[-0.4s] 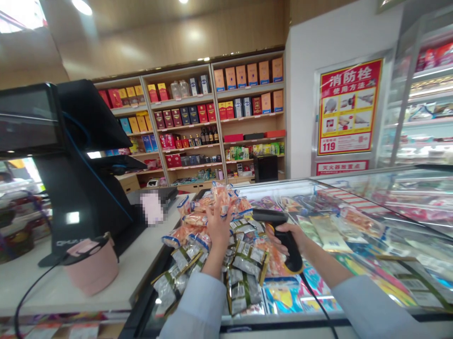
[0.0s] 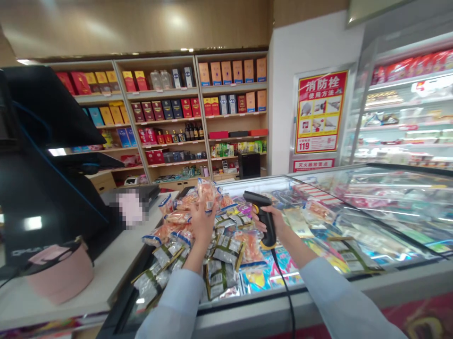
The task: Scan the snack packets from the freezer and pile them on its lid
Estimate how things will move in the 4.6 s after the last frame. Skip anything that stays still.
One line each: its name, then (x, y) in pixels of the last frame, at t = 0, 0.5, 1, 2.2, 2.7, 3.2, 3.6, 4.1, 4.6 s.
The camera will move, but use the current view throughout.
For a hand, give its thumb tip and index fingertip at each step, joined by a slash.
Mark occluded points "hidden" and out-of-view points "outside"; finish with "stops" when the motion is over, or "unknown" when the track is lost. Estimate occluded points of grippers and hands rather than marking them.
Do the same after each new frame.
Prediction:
black and yellow barcode scanner: (265, 218) (326, 210) (367, 207) (249, 206) (239, 226) (234, 234) (233, 235) (234, 235) (264, 214)
orange snack packet with blue edges: (207, 194) (294, 215) (329, 213) (321, 218) stops
orange snack packet with blue edges: hidden hidden hidden (177, 216) (177, 218) (180, 214) (182, 211) (181, 210) (191, 198)
left hand: (214, 203)/(207, 192) (294, 215)/(280, 206) (326, 226)/(317, 214) (177, 204)/(176, 198) (185, 215)/(170, 214) unknown
right hand: (264, 208)/(259, 210) (324, 205)/(320, 207) (365, 200)/(360, 200) (247, 199)/(243, 202) (234, 216)/(230, 220) (224, 232)/(226, 236) (225, 236)/(227, 238) (225, 234)/(226, 238) (256, 209)/(252, 215)

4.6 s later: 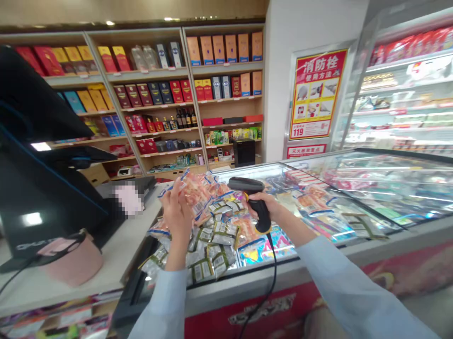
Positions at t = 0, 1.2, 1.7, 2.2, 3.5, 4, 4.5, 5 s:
black and yellow barcode scanner: (257, 202) (369, 214) (376, 202) (270, 191) (235, 212) (236, 210) (236, 210) (237, 206)
orange snack packet with blue edges: (188, 189) (317, 202) (324, 200) stops
left hand: (183, 195)/(178, 182) (326, 214)/(315, 196) (306, 191)/(286, 174) (202, 188)/(189, 172) (191, 204)/(183, 190) (189, 203)/(176, 193) (188, 204)/(175, 194) (190, 205)/(173, 190)
right hand: (250, 197)/(246, 203) (367, 207)/(363, 206) (371, 194)/(365, 195) (268, 186)/(263, 187) (230, 203)/(227, 208) (231, 203)/(229, 208) (231, 203)/(229, 207) (233, 198)/(232, 202)

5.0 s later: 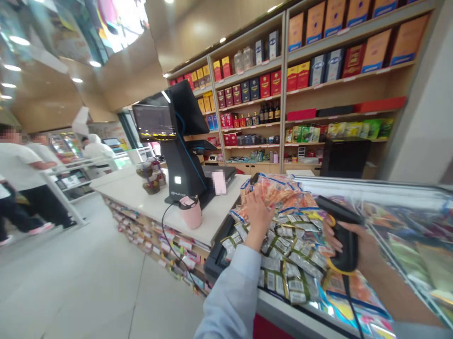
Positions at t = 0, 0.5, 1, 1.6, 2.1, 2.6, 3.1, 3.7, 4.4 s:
black and yellow barcode scanner: (344, 234) outside outside hidden hidden hidden hidden (395, 253) (316, 237)
orange snack packet with blue edges: (265, 192) (311, 199) outside outside outside outside stops
orange snack packet with blue edges: (255, 214) (255, 214) (255, 214) (255, 214) (255, 214) (255, 214) (255, 214) (247, 206) (244, 212)
left hand: (270, 205)/(258, 185) (320, 222)/(298, 191) outside outside outside outside outside (251, 205)/(241, 193) (247, 219)/(228, 207)

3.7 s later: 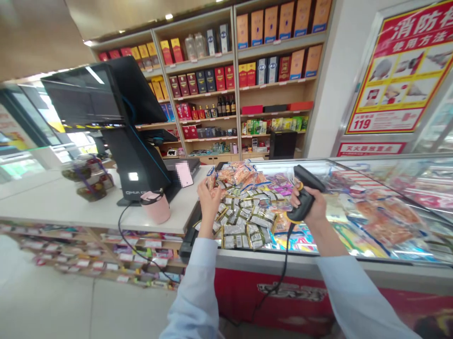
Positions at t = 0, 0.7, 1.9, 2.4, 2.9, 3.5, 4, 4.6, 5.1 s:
black and yellow barcode scanner: (304, 195) (267, 201) (267, 201) (266, 201) (266, 199) (265, 200) (267, 201) (392, 196) outside
orange snack packet with blue edges: (214, 191) (213, 198) (230, 175) (237, 185) (232, 174) (233, 172) (235, 172) (268, 157) (390, 203)
left hand: (218, 187)/(208, 179) (215, 202)/(197, 196) (234, 181)/(223, 178) (233, 187)/(232, 186) (230, 182)/(222, 175) (231, 182)/(221, 174) (231, 181)/(221, 174) (262, 171)/(256, 160) (365, 208)/(366, 201)
right hand: (306, 189)/(301, 188) (265, 193)/(264, 196) (265, 192)/(260, 195) (265, 193)/(260, 196) (262, 193)/(259, 197) (260, 195)/(260, 200) (266, 193)/(261, 195) (406, 190)/(397, 189) outside

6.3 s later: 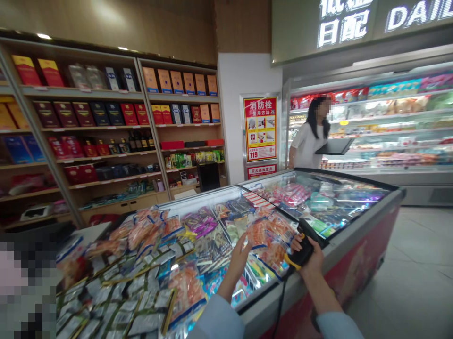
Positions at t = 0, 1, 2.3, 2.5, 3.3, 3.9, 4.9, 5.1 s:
black and yellow barcode scanner: (304, 246) (204, 238) (122, 292) (117, 299) (110, 307) (155, 257) (297, 235) (295, 235)
orange snack packet with blue edges: (261, 233) (268, 226) stops
silver and green snack packet: hidden hidden (66, 299) (62, 285) (65, 278) (86, 251) (257, 227) (255, 225)
left hand: (251, 240)/(248, 232) (36, 258)/(56, 235) (69, 307)/(58, 303) (55, 300)/(36, 292) (59, 291)/(38, 281) (87, 268)/(64, 248) (275, 243)/(258, 223) (273, 242)/(258, 221)
right hand: (307, 239)/(304, 238) (202, 230)/(203, 227) (118, 279)/(117, 287) (112, 284)/(109, 295) (102, 292)/(102, 305) (157, 241)/(150, 248) (299, 225)/(293, 231) (299, 225)/(294, 230)

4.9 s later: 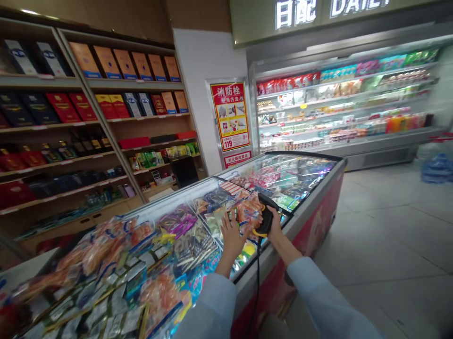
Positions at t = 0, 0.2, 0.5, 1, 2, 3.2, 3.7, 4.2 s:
black and yellow barcode scanner: (266, 216) (265, 215) (266, 215) (269, 217) (144, 244) (109, 303) (114, 300) (115, 296)
silver and green snack packet: (231, 216) (230, 214) (228, 216) (225, 218) (213, 231) stops
silver and green snack packet: hidden hidden hidden hidden hidden (24, 299) (6, 307) (12, 304)
left hand: (248, 227)/(232, 211) (247, 226)/(232, 209) (233, 218)/(218, 211) (227, 217)/(219, 211) unknown
right hand: (267, 206)/(263, 212) (267, 206)/(263, 211) (267, 206)/(265, 210) (271, 207)/(267, 210) (144, 235)/(140, 238) (105, 288)/(98, 301) (108, 285)/(101, 300) (112, 281)/(105, 295)

